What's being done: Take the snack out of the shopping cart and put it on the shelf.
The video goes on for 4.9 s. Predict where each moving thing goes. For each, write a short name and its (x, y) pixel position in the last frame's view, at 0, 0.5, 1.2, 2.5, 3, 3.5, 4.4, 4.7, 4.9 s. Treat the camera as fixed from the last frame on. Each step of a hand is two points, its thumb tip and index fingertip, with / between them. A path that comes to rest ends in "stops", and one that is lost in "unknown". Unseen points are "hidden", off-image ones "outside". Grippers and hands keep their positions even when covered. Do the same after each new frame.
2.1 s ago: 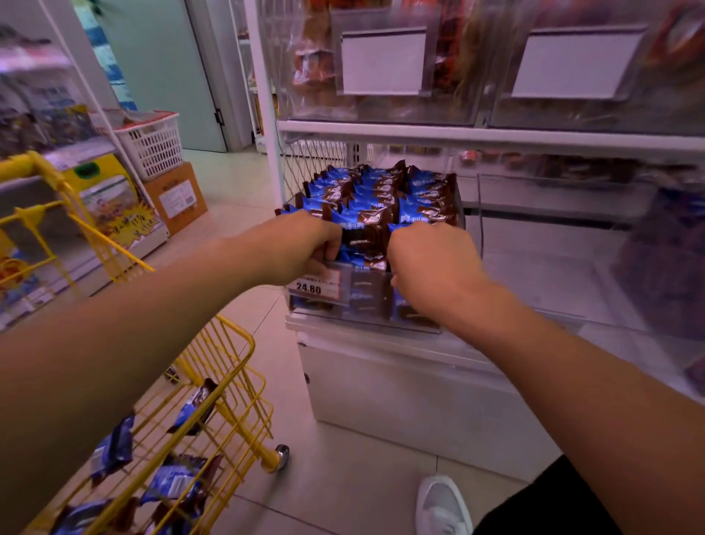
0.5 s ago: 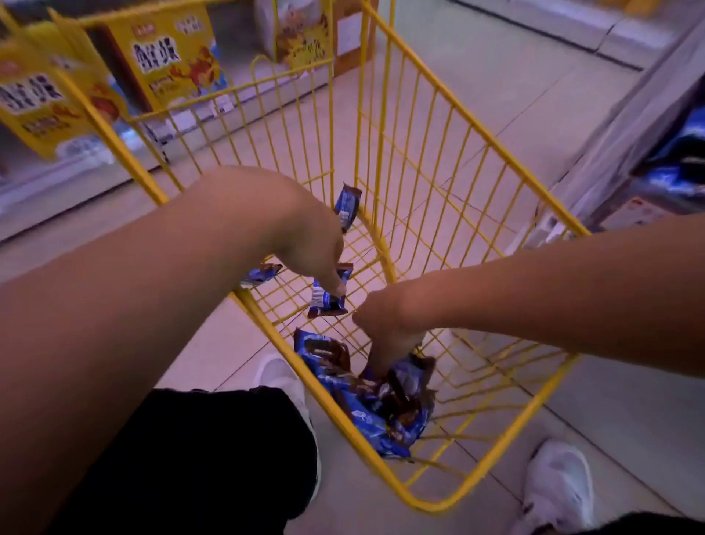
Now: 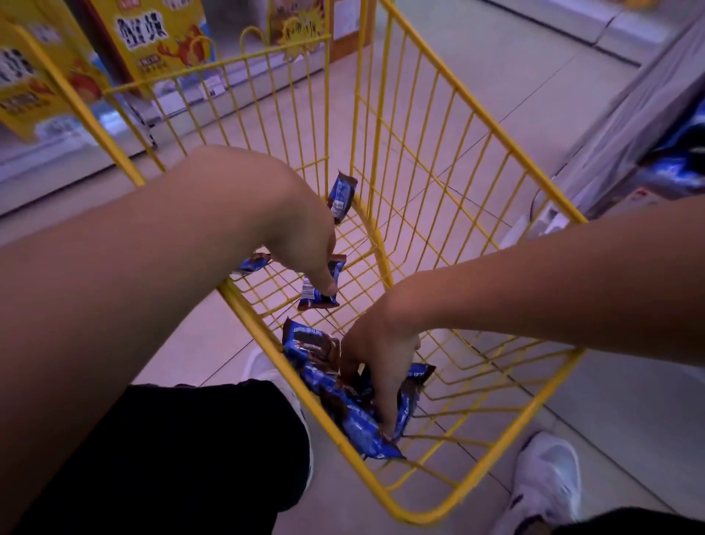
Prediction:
bunch of blue and brown snack packets: (380, 397) (376, 374) outside outside outside outside outside outside outside
left hand: (342, 285)/(318, 260) (337, 284)/(313, 258) outside outside outside outside outside outside outside
right hand: (379, 406)/(382, 376) (363, 385)/(376, 374) outside outside outside outside outside outside outside

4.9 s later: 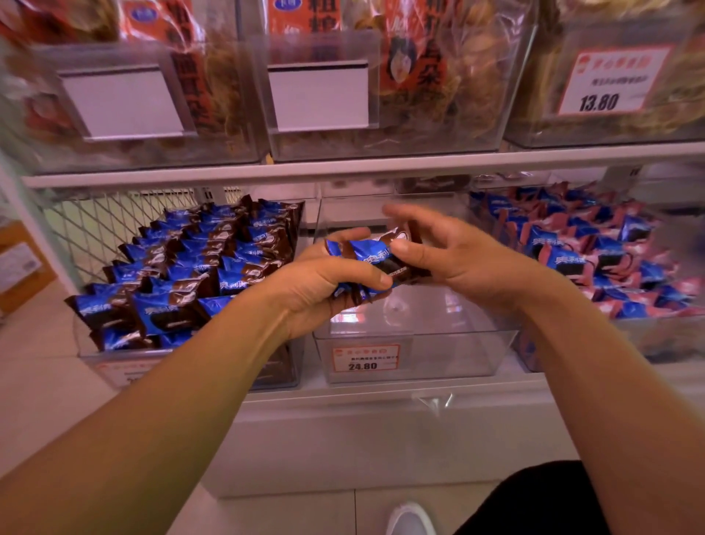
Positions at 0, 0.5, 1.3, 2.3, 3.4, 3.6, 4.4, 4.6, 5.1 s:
bunch of blue and brown snack packets: (369, 259) (386, 233) (346, 267) hidden hidden hidden hidden hidden hidden
bunch of blue and brown snack packets: hidden hidden hidden outside outside outside outside outside (235, 294)
left hand: (388, 295)/(383, 239) (380, 214)/(355, 218) (315, 276)/(311, 269) outside outside outside outside outside (181, 259)/(212, 287)
right hand: (395, 250)/(377, 224) (378, 237)/(369, 225) (343, 289)/(351, 274) outside outside outside outside outside (255, 248)/(256, 243)

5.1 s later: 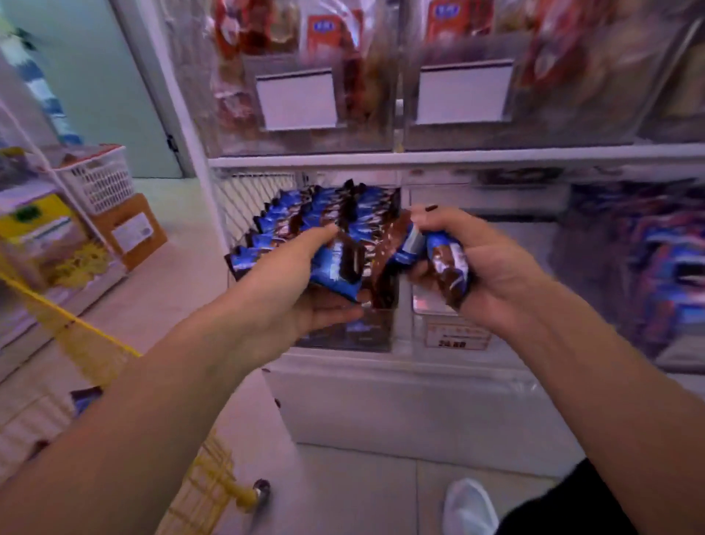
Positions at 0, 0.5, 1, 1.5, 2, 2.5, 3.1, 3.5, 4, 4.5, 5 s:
bunch of blue and brown snack packets: (388, 259) (434, 257) (412, 230) (418, 231) (430, 273) (442, 231) (478, 235) (472, 224) (439, 283) (436, 284) hidden
left hand: (338, 229)/(358, 253) (428, 257)/(436, 255) (416, 244)/(422, 245) (416, 238)/(418, 228) (424, 227)/(444, 283) (438, 232)/(458, 228) (489, 240)/(492, 246) (436, 194)/(425, 215) (419, 258)/(405, 253) (375, 248)/(365, 246) outside
right hand: (405, 223)/(405, 219) (456, 278)/(451, 241) (464, 181)/(461, 172) (456, 230)/(439, 199) (467, 281)/(427, 230) (459, 207)/(465, 197) (482, 264)/(446, 222) (468, 234)/(462, 223) (432, 303)/(445, 281) (432, 263)/(463, 246) outside/(25, 420)

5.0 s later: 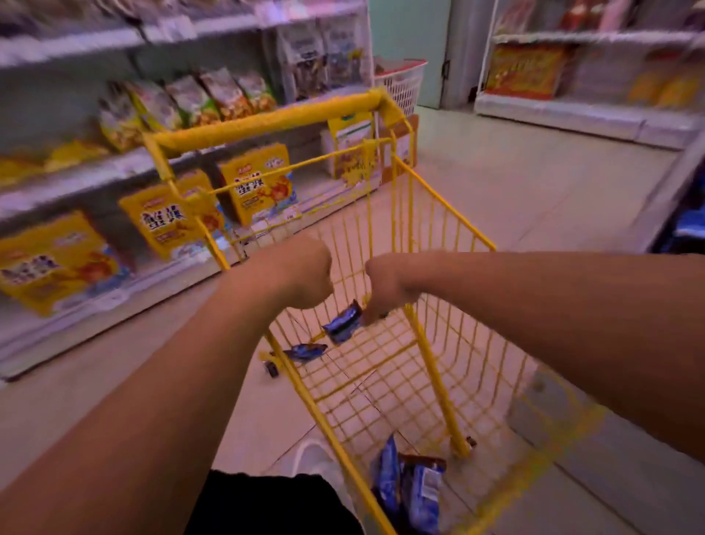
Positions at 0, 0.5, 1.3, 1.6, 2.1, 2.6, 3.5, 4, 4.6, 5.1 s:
bunch of blue and brown snack packets: (344, 322) (344, 322) (325, 348) (302, 341) (303, 317) outside outside outside outside outside
left hand: (328, 278)/(314, 285) (336, 282)/(317, 291) (336, 275)/(316, 282) (332, 264)/(316, 272) (319, 241)/(293, 258) outside outside outside outside outside
right hand: (353, 320)/(375, 285) (345, 309)/(382, 278) (330, 360)/(335, 332) (306, 357)/(303, 332) (319, 331)/(326, 317) outside unknown

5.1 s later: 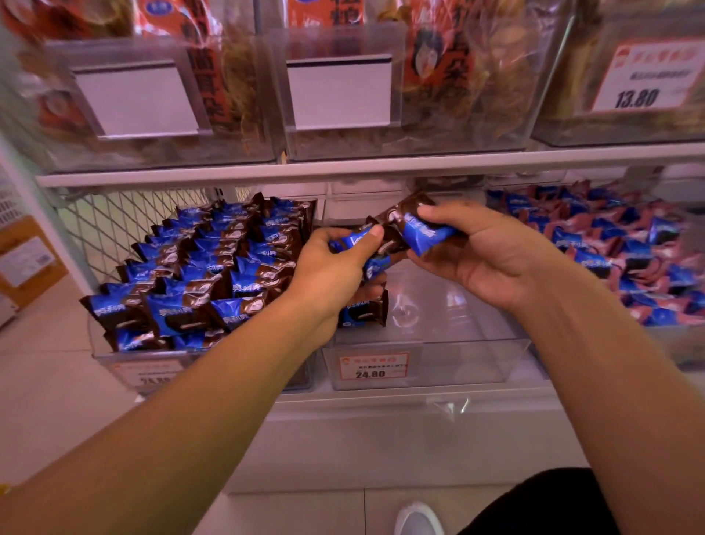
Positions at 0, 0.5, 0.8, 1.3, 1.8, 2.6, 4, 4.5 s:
bunch of blue and brown snack packets: (394, 235) (393, 237) (387, 243) (388, 292) (362, 317) (359, 323) hidden hidden
left hand: (379, 226)/(360, 234) (406, 216)/(380, 224) (386, 251)/(376, 213) (374, 314)/(376, 271) (350, 321)/(353, 298) (355, 309)/(349, 303) outside outside
right hand: (415, 214)/(418, 211) (416, 214)/(436, 221) (399, 239)/(412, 222) (385, 323)/(376, 280) (370, 338)/(362, 307) (377, 345)/(388, 329) outside unknown

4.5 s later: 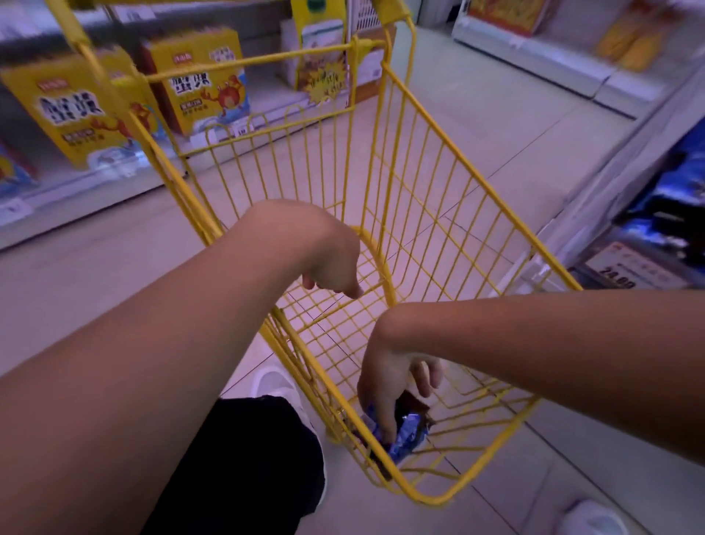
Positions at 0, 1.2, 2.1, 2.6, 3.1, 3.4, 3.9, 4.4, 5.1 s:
left hand: (363, 290)/(332, 287) outside outside outside outside outside outside outside outside

